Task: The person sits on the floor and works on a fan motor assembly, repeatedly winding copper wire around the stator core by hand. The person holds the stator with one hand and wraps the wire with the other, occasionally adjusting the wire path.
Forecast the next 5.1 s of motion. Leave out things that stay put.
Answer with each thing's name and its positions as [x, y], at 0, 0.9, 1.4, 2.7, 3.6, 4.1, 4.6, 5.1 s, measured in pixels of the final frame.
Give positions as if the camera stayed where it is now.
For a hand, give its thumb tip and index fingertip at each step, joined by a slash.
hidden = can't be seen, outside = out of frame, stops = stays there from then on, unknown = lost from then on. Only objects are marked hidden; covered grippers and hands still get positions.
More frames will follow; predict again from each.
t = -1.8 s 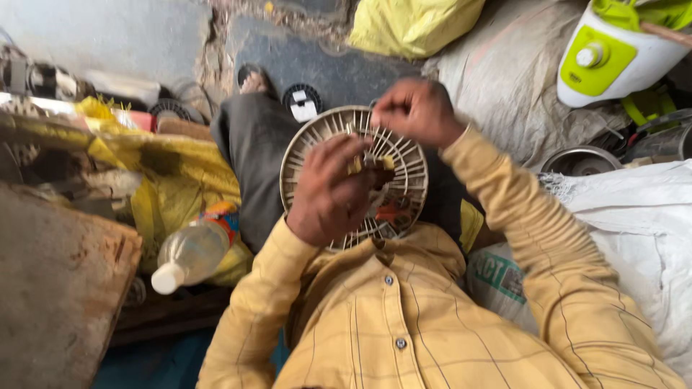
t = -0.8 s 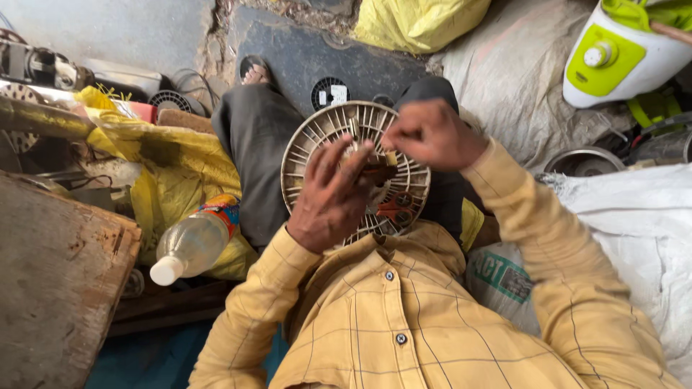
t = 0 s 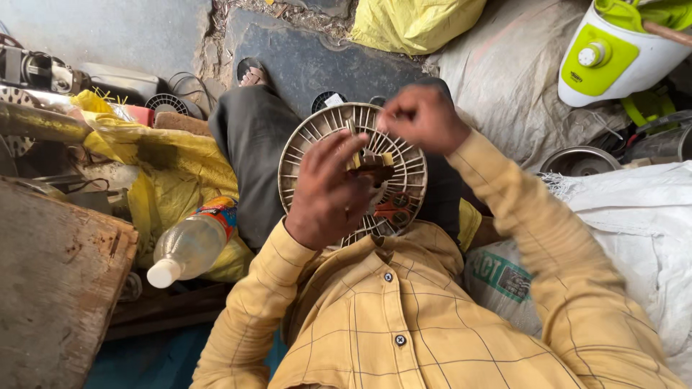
fan motor stator with round grille: [360, 174] [362, 173] [357, 171] [372, 161] [369, 170] stops
thin copper wire: [379, 126] [371, 104] [395, 192] [374, 113] [388, 152] [379, 198] [379, 88] [395, 158]
left hand: [368, 189]/[362, 183] [363, 150]/[363, 141] [366, 192]/[372, 179] [372, 178]/[365, 165] [369, 190]/[369, 182] [368, 142]/[379, 127] [376, 130]/[369, 122] [376, 192]/[374, 183]
right hand: [379, 123]/[383, 123] [370, 96]/[377, 95] [406, 190]/[409, 195] [373, 114]/[372, 110] [397, 157]/[396, 152] [383, 194]/[392, 203] [381, 83]/[385, 87] [408, 160]/[406, 155]

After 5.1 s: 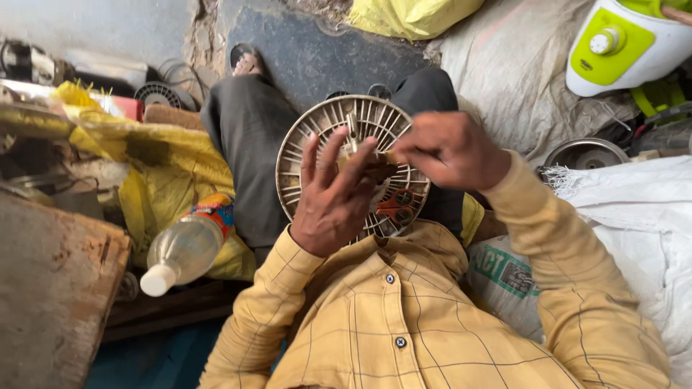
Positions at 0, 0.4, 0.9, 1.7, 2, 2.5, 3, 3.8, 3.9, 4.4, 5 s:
thin copper wire: [390, 156] [362, 98] [385, 145] [412, 95] [385, 73] [393, 232] [370, 106] [407, 91] [414, 96] [408, 129] [363, 76]
left hand: [372, 191]/[369, 182] [374, 120]/[360, 114] [375, 189]/[374, 179] [375, 201]/[379, 186] [372, 158]/[364, 150] [363, 180]/[365, 162] [368, 176]/[369, 163] [354, 153]/[355, 132] [360, 152]/[360, 137] [376, 193]/[378, 181] [368, 126]/[358, 119]
right hand: [404, 158]/[403, 153] [365, 102]/[385, 97] [391, 146]/[393, 144] [417, 84]/[421, 82] [388, 41]/[391, 44] [408, 234]/[415, 232] [368, 109]/[372, 107] [409, 93]/[416, 85] [414, 91]/[424, 82] [409, 129]/[410, 122] [362, 72]/[375, 76]

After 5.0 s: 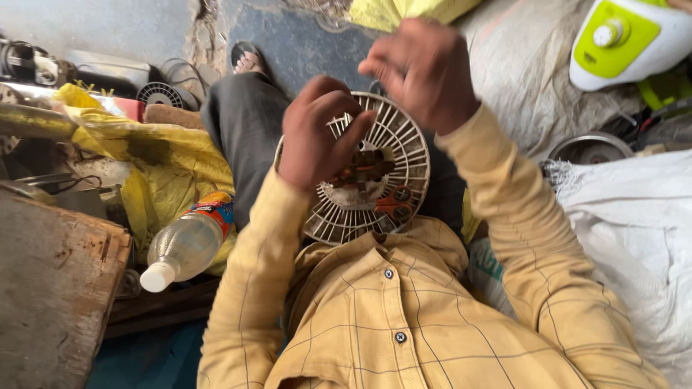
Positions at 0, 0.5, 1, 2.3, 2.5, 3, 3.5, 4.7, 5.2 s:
thin copper wire: [361, 71] [385, 156] [356, 164] [359, 82] [376, 205] [360, 85] [371, 107] [364, 82] [396, 146]
left hand: [366, 121]/[356, 114] [365, 191]/[365, 180] [357, 125]/[352, 116] [372, 113]/[358, 110] [362, 141]/[363, 134] [370, 117]/[359, 111] [355, 168]/[358, 158] [371, 118]/[361, 108] [373, 186]/[373, 174]
right hand: [360, 67]/[373, 70] [399, 161]/[398, 156] [362, 158]/[388, 162] [365, 133]/[373, 134] [391, 205]/[398, 210] [361, 92]/[374, 91] [369, 102]/[374, 99] [362, 81]/[376, 80] [412, 151]/[410, 144]

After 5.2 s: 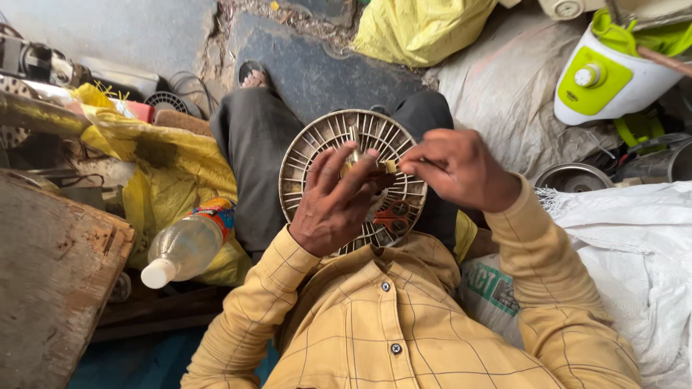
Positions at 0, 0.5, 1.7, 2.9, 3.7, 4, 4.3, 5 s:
fan motor stator with round grille: [360, 179] [361, 181] [354, 174] [337, 172] [354, 182] stops
thin copper wire: [398, 165] [374, 150] [365, 138] [339, 164] [365, 95] [377, 216] [363, 114] [367, 107]
left hand: [374, 202]/[374, 190] [352, 176]/[354, 157] [355, 149]/[353, 140] [349, 133]/[353, 124] [358, 142]/[350, 132] [365, 164]/[372, 151] [353, 153]/[349, 143] [359, 144]/[356, 134]
right hand: [412, 171]/[411, 164] [390, 127]/[395, 108] [376, 138]/[368, 122] [341, 170]/[351, 161] [367, 102]/[371, 105] [400, 220]/[386, 222] [371, 106]/[376, 108] [368, 109]/[381, 105]

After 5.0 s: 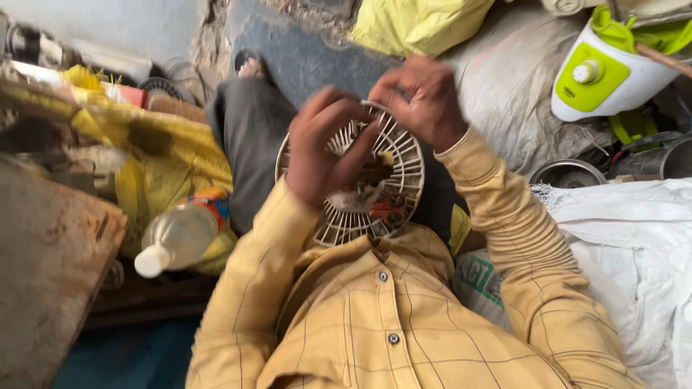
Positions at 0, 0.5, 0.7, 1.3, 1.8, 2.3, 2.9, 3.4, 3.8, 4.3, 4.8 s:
thin copper wire: [371, 99] [377, 137] [371, 91] [381, 127] [380, 136] [373, 207] [371, 196] [369, 97] [390, 137] [374, 209] [355, 155]
left hand: [362, 137]/[359, 126] [365, 187]/[370, 179] [373, 125]/[363, 117] [365, 185]/[368, 171] [372, 190]/[370, 178] [360, 153]/[357, 142] [370, 128]/[371, 121] [371, 125]/[367, 109] [365, 191]/[369, 183] [361, 159]/[368, 144] [366, 138]/[368, 125]
right hand: [372, 102]/[385, 98] [387, 136]/[391, 129] [367, 114]/[382, 118] [384, 126]/[387, 121] [379, 135]/[385, 133] [387, 210]/[384, 207] [378, 189]/[386, 191] [368, 104]/[379, 102] [392, 143]/[397, 137] [379, 211]/[390, 210] [367, 145]/[377, 151]

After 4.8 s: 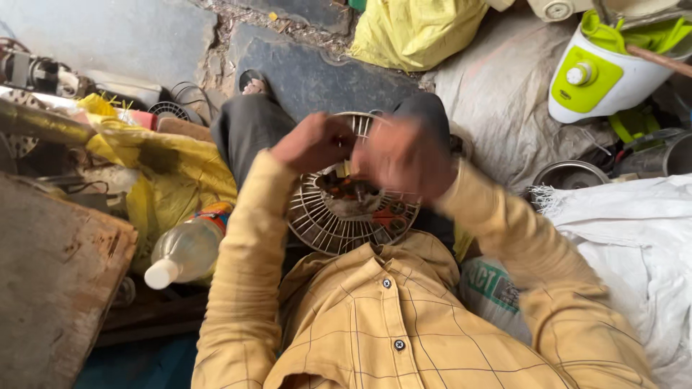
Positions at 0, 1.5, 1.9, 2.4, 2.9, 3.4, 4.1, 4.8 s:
thin copper wire: [355, 165] [379, 214] [368, 99] [386, 165] [356, 147] [370, 123] [372, 110] [369, 114]
left hand: [365, 148]/[366, 136] [357, 166]/[364, 153] [364, 135]/[355, 117] [361, 200]/[371, 185] [364, 145]/[359, 136] [361, 168]/[357, 159] [365, 150]/[359, 139] [357, 155]/[355, 147]
right hand: [366, 155]/[375, 160] [390, 209]/[391, 212] [366, 113]/[380, 113] [404, 169]/[400, 163] [368, 140]/[373, 147] [375, 117]/[382, 118] [377, 109]/[387, 107] [370, 107]/[377, 107]

